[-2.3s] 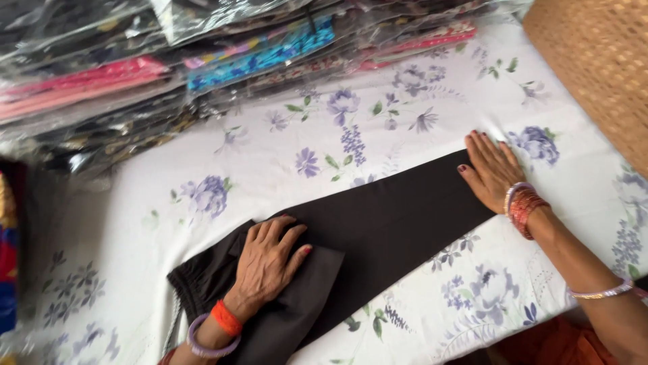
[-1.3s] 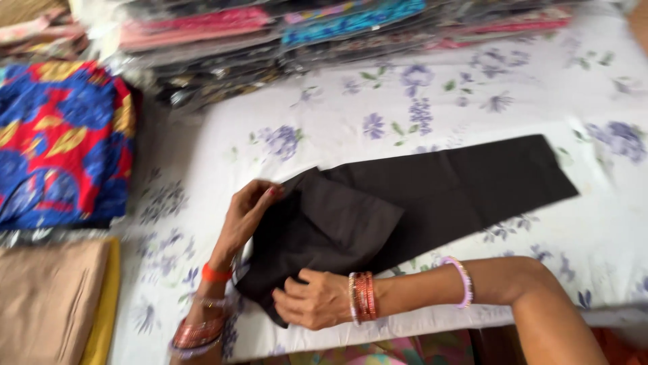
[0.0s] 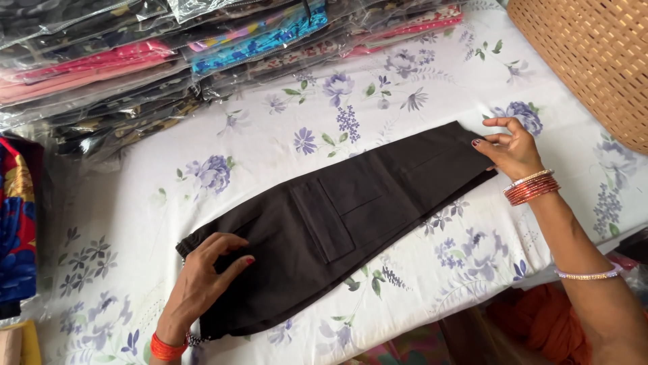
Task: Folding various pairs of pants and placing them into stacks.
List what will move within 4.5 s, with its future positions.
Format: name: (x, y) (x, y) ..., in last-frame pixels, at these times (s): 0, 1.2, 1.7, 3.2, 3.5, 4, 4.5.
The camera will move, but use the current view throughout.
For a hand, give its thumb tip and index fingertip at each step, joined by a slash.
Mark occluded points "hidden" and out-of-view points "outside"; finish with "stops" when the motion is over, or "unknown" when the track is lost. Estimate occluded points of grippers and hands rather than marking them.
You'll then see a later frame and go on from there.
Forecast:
black cargo pants: (324, 228) (320, 226) (321, 225) (329, 248) (339, 219) stops
left hand: (251, 260)/(247, 245) (280, 255)/(270, 216) (265, 327)/(259, 296) (85, 286)/(68, 289) (195, 206)/(189, 210) (229, 197)/(226, 184) (257, 231)/(228, 197)
right hand: (475, 144)/(485, 125) (429, 150)/(432, 120) (444, 141)/(449, 108) (523, 114)/(524, 119) (469, 134)/(480, 127) (469, 136)/(484, 108) (429, 175)/(427, 141)

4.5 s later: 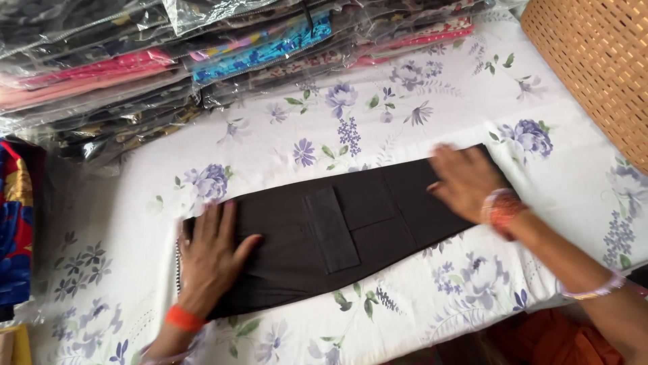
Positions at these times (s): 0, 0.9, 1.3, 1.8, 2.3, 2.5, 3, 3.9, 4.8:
black cargo pants: (339, 231) (342, 228) (340, 226) (333, 231) (308, 237) (306, 237) (305, 241) (297, 240) (297, 242)
left hand: (258, 238)/(231, 202) (244, 238)/(217, 206) (242, 237)/(215, 206) (241, 236)/(214, 205) (242, 237)/(214, 206) (241, 238)/(212, 207) (248, 236)/(221, 201) (334, 269)/(302, 220) (355, 299)/(314, 238)
right hand: (436, 188)/(436, 153) (483, 175)/(511, 163) (489, 164)/(502, 155) (442, 158)/(438, 137) (390, 174)/(377, 167) (387, 185)/(380, 158) (362, 228)/(350, 189) (379, 199)/(391, 167) (397, 198)/(378, 184)

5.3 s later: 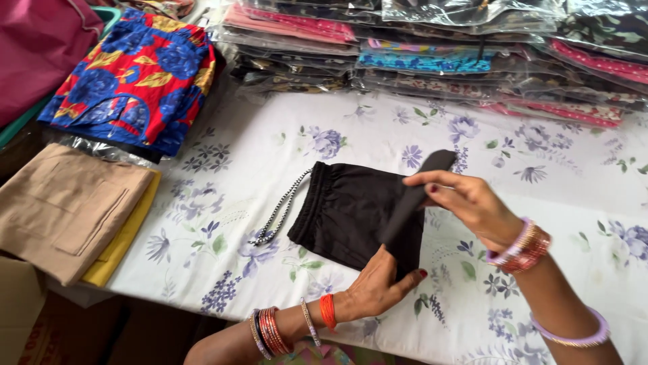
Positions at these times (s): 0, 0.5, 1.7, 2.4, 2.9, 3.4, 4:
black cargo pants: (364, 215) (354, 216) (356, 211) (348, 222) (333, 213) (199, 176) (40, 182)
left hand: (424, 275)/(404, 223) (370, 257)/(368, 260) (318, 199)/(309, 174) (319, 199)/(304, 199) (302, 190)/(302, 180) (179, 152)/(175, 131) (3, 151)/(13, 132)
right hand: (432, 190)/(412, 183) (333, 195)/(322, 177) (357, 266)/(361, 218) (433, 202)/(427, 184) (403, 220)/(401, 191) (399, 223)/(392, 198) (406, 221)/(400, 201)

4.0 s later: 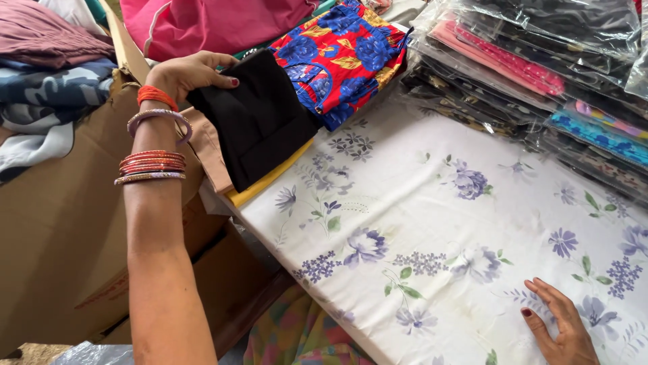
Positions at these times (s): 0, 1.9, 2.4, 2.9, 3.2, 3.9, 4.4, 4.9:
black cargo pants: (258, 117) (236, 129) stops
mauve cargo pants: (49, 35) (31, 27) (42, 20) (214, 84) (364, 141) (516, 196) (644, 222) (640, 304)
left hand: (240, 82)/(247, 70) (3, 27)/(10, 14) outside unknown
right hand: (526, 311)/(527, 287) (513, 299)/(517, 283) (513, 302)/(513, 285) (508, 309)/(505, 287) (497, 315)/(495, 292) (422, 234)/(413, 221) outside outside

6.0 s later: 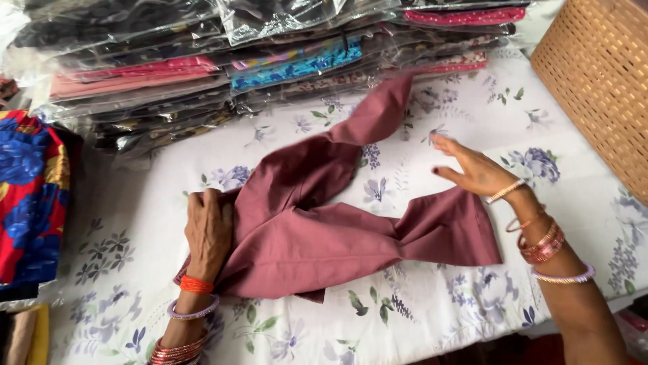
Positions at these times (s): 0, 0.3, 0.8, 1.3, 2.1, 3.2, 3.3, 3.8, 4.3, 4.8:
mauve cargo pants: (319, 223) (318, 221) (328, 202) (334, 202) (335, 231) (340, 262) (342, 256) (352, 255) (350, 238) (348, 243)
left hand: (230, 205)/(222, 197) (204, 196)/(193, 194) (185, 198)/(140, 179) (208, 286)/(207, 266) (190, 229)/(187, 219) (203, 234)/(204, 225) (197, 233)/(207, 229) (212, 256)/(215, 243) (197, 206)/(196, 208) (205, 197)/(199, 197)
right hand: (440, 170)/(438, 135) (454, 210)/(460, 193) (480, 153)/(497, 127) (480, 215)/(474, 197) (448, 186)/(442, 160) (456, 249)/(439, 257) (441, 232)/(432, 228) (462, 191)/(460, 170) (479, 160)/(488, 160) (476, 158)/(478, 148)

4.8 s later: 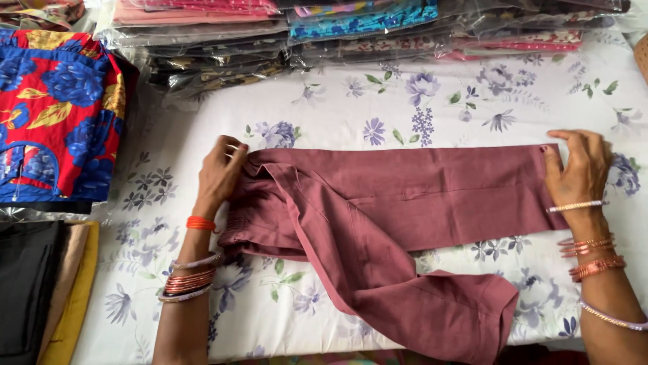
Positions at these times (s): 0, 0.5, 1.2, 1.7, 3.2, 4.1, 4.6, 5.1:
mauve cargo pants: (380, 218) (389, 217) (389, 212) (389, 195) (371, 195) (380, 198) (377, 209) (373, 203)
left hand: (245, 148)/(239, 147) (252, 188)/(254, 160) (252, 201)/(256, 170) (244, 181)/(250, 165) (239, 270)/(243, 237) (221, 252)/(232, 240) (241, 279)/(246, 252) (230, 253)/(238, 236)
right hand: (543, 151)/(549, 140) outside/(481, 352) (534, 303)/(527, 293) (578, 151)/(589, 149) (548, 201)/(579, 192) (563, 199)/(594, 166) (562, 240)/(579, 203) (577, 228)/(569, 213)

